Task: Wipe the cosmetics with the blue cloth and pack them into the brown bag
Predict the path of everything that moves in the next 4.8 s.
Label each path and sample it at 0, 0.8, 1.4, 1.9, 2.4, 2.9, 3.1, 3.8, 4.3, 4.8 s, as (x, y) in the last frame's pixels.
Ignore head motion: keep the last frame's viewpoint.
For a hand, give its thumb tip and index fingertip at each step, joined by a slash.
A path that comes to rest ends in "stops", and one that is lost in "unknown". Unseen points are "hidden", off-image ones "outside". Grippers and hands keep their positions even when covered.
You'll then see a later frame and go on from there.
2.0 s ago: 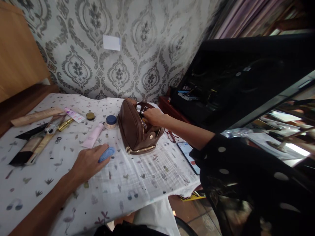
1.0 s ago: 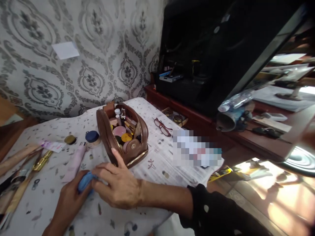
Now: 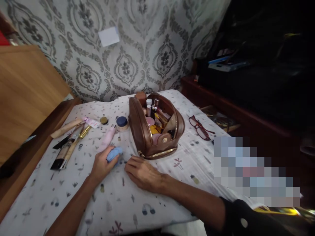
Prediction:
blue cloth: (114, 154) (106, 150) (82, 141) (94, 153) (90, 134) (100, 156) (105, 155) (102, 147) (100, 146) (100, 154)
shiny gold cosmetic tube: (85, 132) (85, 132) (85, 132) (85, 132) (95, 135) (110, 139) (110, 138) (116, 153) (115, 158) (116, 150)
metallic rose-beige squeeze tube: (74, 134) (74, 134) (75, 133) (95, 137) stops
left hand: (117, 152)/(116, 150) (107, 150)/(107, 148) (83, 142)/(82, 138) (95, 152)/(95, 150) (92, 137)/(90, 135) (104, 151)/(101, 147) (111, 153)/(109, 149) (105, 143)/(104, 141) (104, 144)/(103, 142) (106, 151)/(109, 147)
right hand: (127, 171)/(128, 174) (112, 155)/(109, 146) (114, 159)/(109, 152) (114, 159)/(109, 153) (114, 160)/(108, 154) (111, 150)/(108, 143) (110, 148)/(108, 139) (115, 161)/(113, 150) (114, 165)/(112, 159) (116, 152)/(118, 158)

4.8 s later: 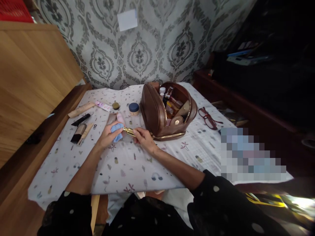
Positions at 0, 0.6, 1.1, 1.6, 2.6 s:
blue cloth: (117, 131) (117, 131) (116, 131) (111, 132) hidden
shiny gold cosmetic tube: (129, 131) (128, 131) (132, 130) (148, 124) (149, 123)
left hand: (123, 128)/(124, 127) (123, 127)/(122, 129) (122, 127)/(120, 130) (118, 134)/(114, 129) unknown
right hand: (131, 130)/(131, 136) (133, 130)/(130, 131) (128, 136)/(130, 134) (137, 132)/(129, 136) (131, 129)/(132, 129)

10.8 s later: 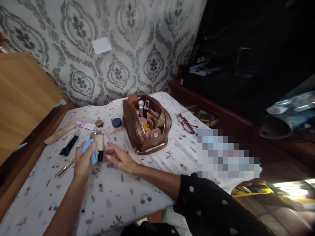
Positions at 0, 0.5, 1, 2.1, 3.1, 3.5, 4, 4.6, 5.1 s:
blue cloth: (90, 150) (100, 151) (88, 149) (96, 149) (95, 151) (96, 153) (99, 154) (105, 152) (98, 154)
foundation bottle with black cap: (100, 147) (110, 158) (105, 158) (107, 149) (107, 153) (105, 153) (105, 149) (111, 157) (107, 160)
left hand: (96, 142)/(93, 145) (105, 145)/(100, 143) (92, 140)/(88, 147) (88, 141)/(94, 142) (100, 146)/(100, 145) (101, 146)/(101, 150) (102, 145)/(105, 147) (105, 149)/(102, 139) (101, 145)/(102, 147)
right hand: (105, 158)/(105, 144) (105, 162)/(104, 146) (104, 160)/(103, 151) (110, 151)/(116, 147) (108, 155)/(109, 145) (107, 157)/(109, 149) (109, 149)/(114, 146) (110, 146)/(112, 150) (104, 156)/(106, 155)

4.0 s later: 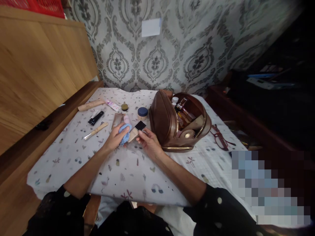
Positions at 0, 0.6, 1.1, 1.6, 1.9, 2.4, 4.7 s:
blue cloth: (125, 134) (131, 134) (125, 133) (129, 133) (135, 133) (129, 131) hidden
foundation bottle with black cap: (136, 131) (139, 140) (137, 141) (139, 140) (140, 137) (140, 139) (207, 109)
left hand: (131, 127)/(131, 129) (132, 131)/(131, 121) (130, 126)/(128, 129) (131, 129)/(133, 125) (136, 138)/(141, 130) (129, 130)/(132, 125) unknown
right hand: (138, 132)/(140, 131) (139, 130)/(137, 134) (133, 137)/(132, 136) (139, 130)/(137, 133) (140, 128)/(140, 131) (138, 130)/(138, 131) (204, 112)/(204, 100)

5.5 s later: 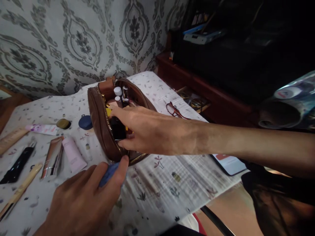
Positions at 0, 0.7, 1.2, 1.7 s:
foundation bottle with black cap: (118, 129) (124, 139) (125, 140) (121, 144)
left hand: (112, 179)/(127, 159) (107, 170)/(117, 145) (103, 170)/(116, 146) (103, 169)/(115, 144)
right hand: (122, 141)/(112, 128) (124, 154)/(122, 143) (134, 149)/(125, 146) (122, 142)/(118, 136)

